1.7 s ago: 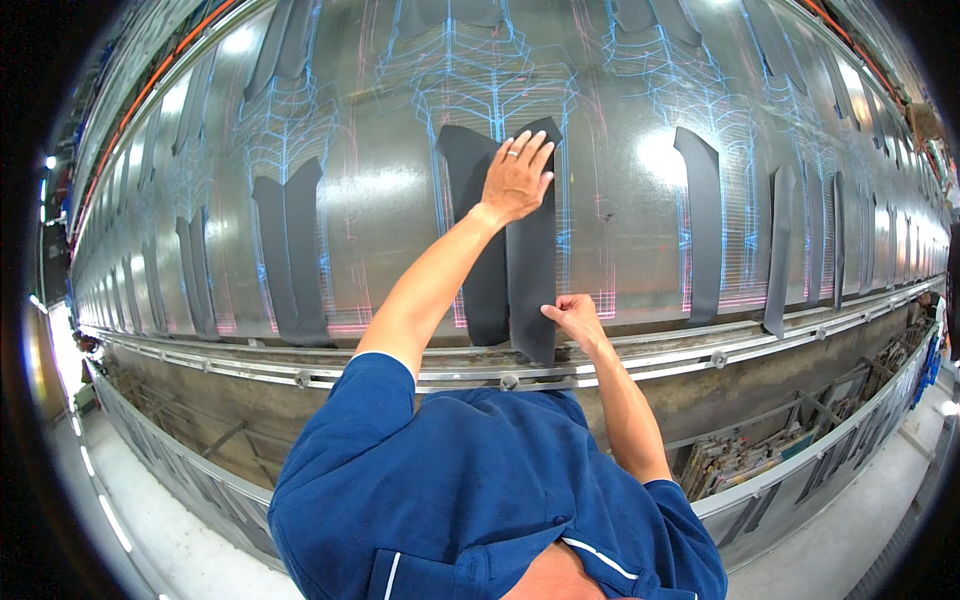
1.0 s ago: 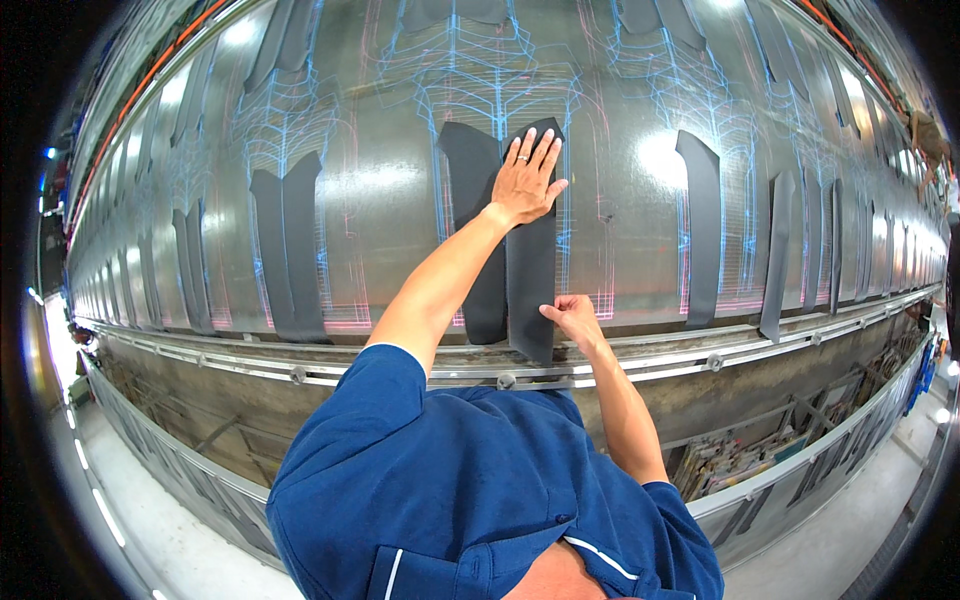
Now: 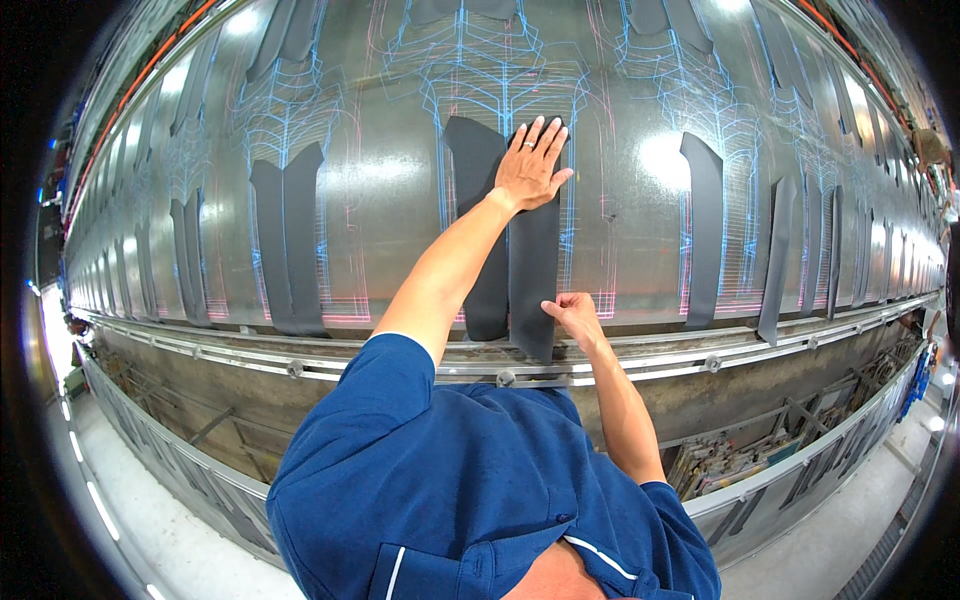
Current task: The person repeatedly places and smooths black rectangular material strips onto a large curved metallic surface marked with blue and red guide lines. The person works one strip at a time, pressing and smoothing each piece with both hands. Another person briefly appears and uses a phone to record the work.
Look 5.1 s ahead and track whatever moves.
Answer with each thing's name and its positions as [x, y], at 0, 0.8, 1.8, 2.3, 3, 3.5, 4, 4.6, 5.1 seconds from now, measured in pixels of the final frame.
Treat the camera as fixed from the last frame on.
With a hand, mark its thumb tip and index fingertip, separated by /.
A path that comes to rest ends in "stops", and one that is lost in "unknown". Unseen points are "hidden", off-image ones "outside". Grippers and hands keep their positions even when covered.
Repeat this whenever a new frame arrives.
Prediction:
black material strip: [778, 259] [778, 259] [778, 259] [778, 259] [778, 259] [778, 259] [778, 259] [765, 251] [764, 277]
left hand: [569, 170]/[565, 129] [548, 188]/[557, 154] [545, 209]/[561, 176] [539, 246]/[567, 227] [524, 301]/[554, 273] [518, 331]/[551, 301] [519, 331]/[547, 320] [699, 321]/[704, 308] [762, 196]/[759, 203]
right hand: [543, 303]/[553, 318] [543, 315]/[551, 326] [542, 313]/[550, 325] [541, 321]/[551, 331] [542, 327]/[554, 336] [544, 325]/[564, 331] [601, 320]/[611, 323] [756, 306]/[770, 301] [772, 326]/[767, 286]

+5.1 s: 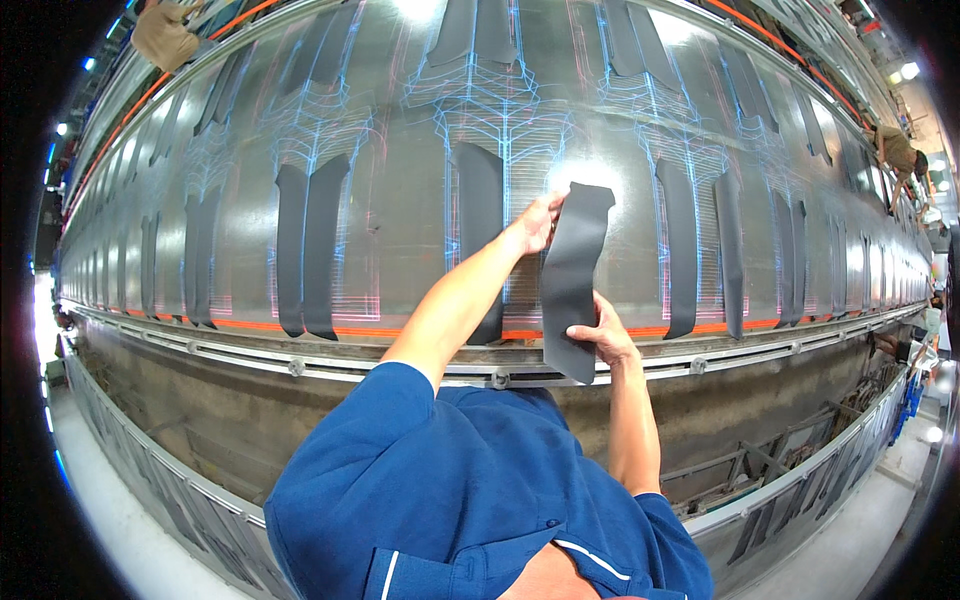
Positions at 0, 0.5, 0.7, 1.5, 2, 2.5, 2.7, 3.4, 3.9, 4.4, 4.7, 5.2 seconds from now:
black material strip: [571, 279] [522, 247] [524, 248] [526, 249] [527, 250] [526, 248] [526, 248] [526, 250] stops
left hand: [567, 189]/[579, 201] [507, 169]/[501, 156] [511, 160]/[505, 156] [514, 165]/[507, 164] [512, 162]/[505, 164] [512, 163]/[507, 164] [512, 163]/[501, 159] [547, 193]/[555, 168] [548, 191]/[555, 167] [529, 199]/[526, 167] [535, 202]/[525, 170] [561, 210]/[549, 173]
right hand: [567, 333]/[568, 288] [521, 323]/[520, 304] [523, 328]/[525, 316] [531, 302]/[534, 317] stops

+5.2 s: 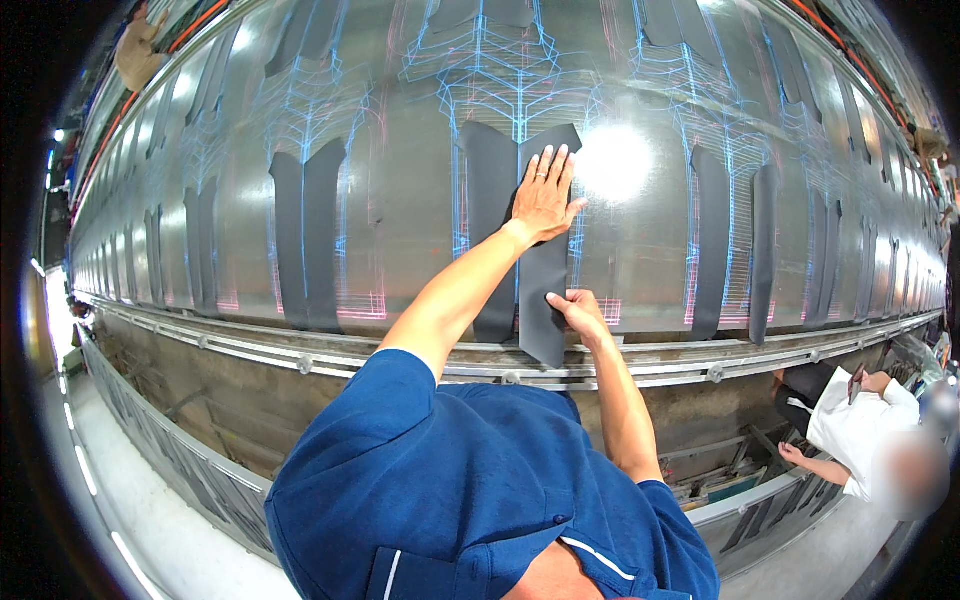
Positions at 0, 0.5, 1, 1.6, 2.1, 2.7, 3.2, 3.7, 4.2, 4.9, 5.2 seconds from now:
black material strip: [543, 250] [544, 247] [547, 249] [546, 241] [537, 235] [538, 236] [560, 253] [560, 253] [560, 253] [546, 231] [548, 227]
left hand: [584, 199]/[572, 156] [587, 187]/[576, 144] [583, 182]/[582, 142] [539, 261]/[547, 221] [518, 302]/[523, 264] [520, 300]/[523, 259] [519, 301]/[522, 258] [518, 299]/[520, 257] [516, 297]/[520, 255] [509, 275]/[504, 253] [503, 243]/[520, 270]
right hand: [549, 295]/[548, 306] [548, 294]/[547, 306] [548, 293]/[546, 306] [539, 310]/[540, 306] [543, 309]/[541, 308] [546, 314]/[550, 310] [601, 592]/[620, 589] outside [603, 381]/[633, 362] [539, 305]/[560, 292] [534, 284]/[553, 262]

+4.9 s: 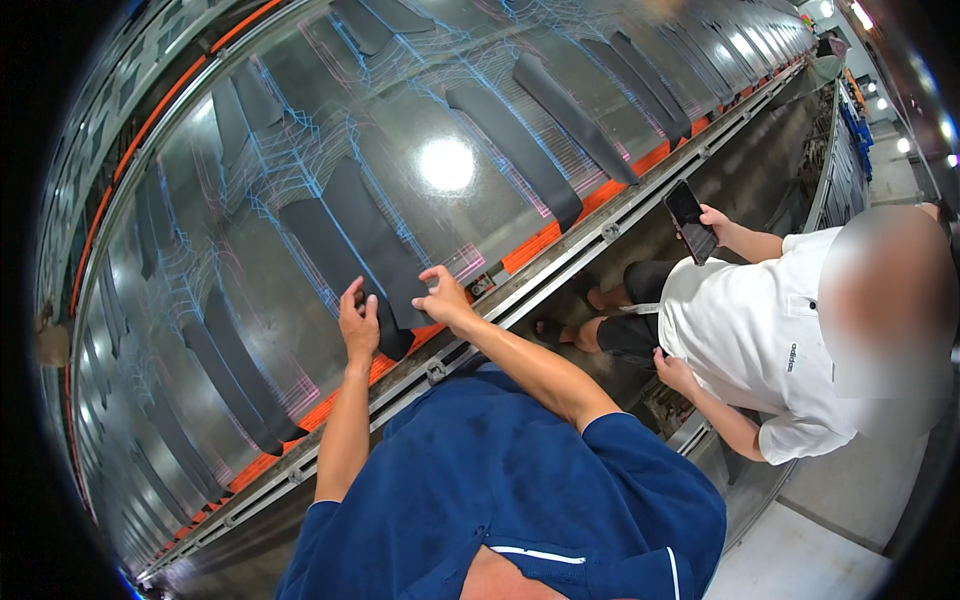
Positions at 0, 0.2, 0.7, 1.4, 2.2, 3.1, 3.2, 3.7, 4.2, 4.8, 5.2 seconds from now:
left hand: [375, 295]/[365, 283] [353, 275]/[383, 286] [349, 209]/[365, 217] [342, 204]/[353, 205] [324, 175]/[329, 174] [326, 196]/[324, 200] [327, 197]/[326, 202] [331, 200]/[328, 206] [331, 202]/[328, 208] [336, 208]/[336, 220] [336, 208]/[339, 220]
right hand: [416, 301]/[426, 279] [388, 285]/[390, 258] [372, 267]/[374, 241] [387, 259]/[388, 230] [417, 271]/[419, 229] [439, 312]/[440, 301] [442, 315]/[442, 305] [443, 322]/[440, 312] [446, 314]/[454, 310] [365, 171]/[372, 175] [367, 169]/[373, 176]

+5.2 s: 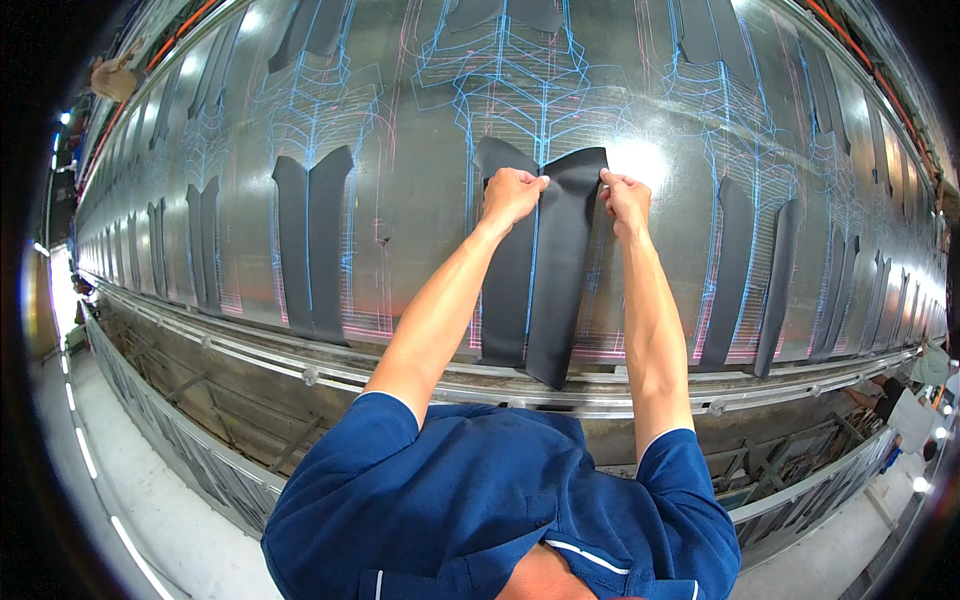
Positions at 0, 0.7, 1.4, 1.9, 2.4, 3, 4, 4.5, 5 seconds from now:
right hand: [603, 171]/[601, 180] [598, 170]/[600, 183] [600, 172]/[601, 186] [598, 171]/[600, 185] [596, 170]/[600, 185] [594, 169]/[597, 184] [600, 176]/[607, 185] [583, 181]/[592, 151] [624, 237]/[630, 228]

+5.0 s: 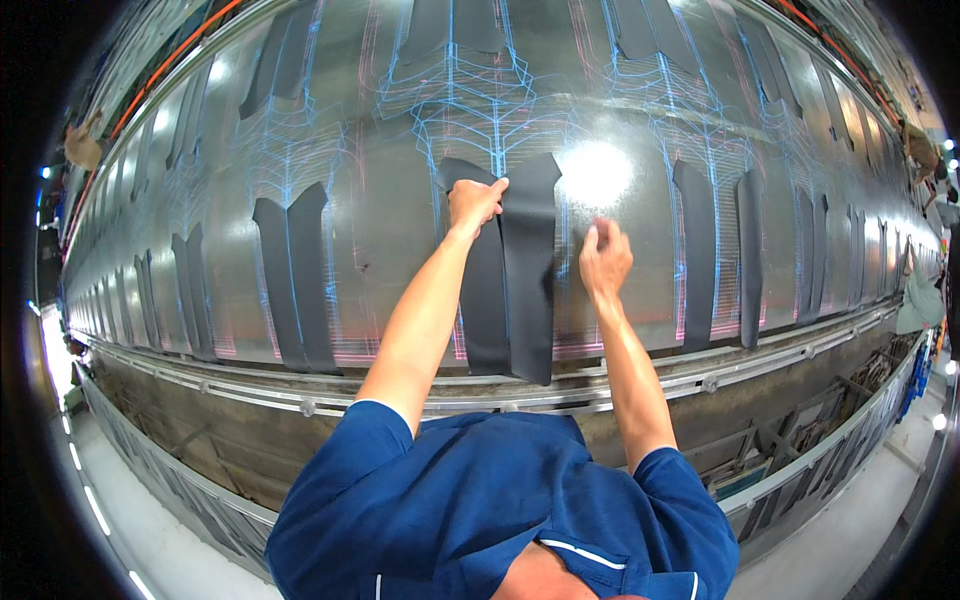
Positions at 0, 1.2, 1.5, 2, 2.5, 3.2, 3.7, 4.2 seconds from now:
left hand: [508, 182]/[501, 201] [518, 277]/[504, 289] [516, 282]/[501, 289] [512, 285]/[501, 291] [523, 268]/[516, 265] [570, 236]/[552, 194] [569, 242]/[553, 200] [572, 243]/[554, 202]
right hand: [589, 232]/[594, 224] [545, 365]/[552, 376] [543, 365]/[551, 374] [540, 364]/[550, 372] [541, 364]/[552, 373] [541, 368]/[554, 373] [568, 193]/[574, 192] [558, 175]/[563, 177]

